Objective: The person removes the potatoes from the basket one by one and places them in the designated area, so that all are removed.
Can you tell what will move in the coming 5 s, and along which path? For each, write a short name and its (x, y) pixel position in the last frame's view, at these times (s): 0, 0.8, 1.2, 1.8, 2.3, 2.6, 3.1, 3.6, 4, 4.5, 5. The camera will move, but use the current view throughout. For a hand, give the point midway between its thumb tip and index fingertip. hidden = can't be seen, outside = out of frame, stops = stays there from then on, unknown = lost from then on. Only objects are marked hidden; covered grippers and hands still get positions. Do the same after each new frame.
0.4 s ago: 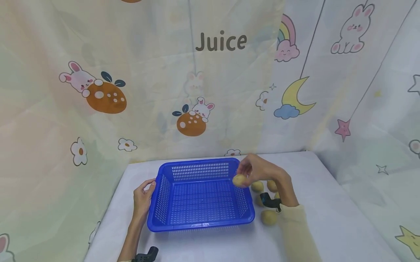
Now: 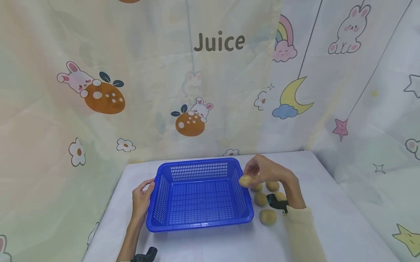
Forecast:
yellow potato: (246, 181) (258, 186) (267, 193) (276, 198) (284, 205) (287, 210) (287, 217) stops
right hand: (248, 184) (262, 189) (271, 195) (278, 200) (287, 209) (291, 213) (292, 219) stops

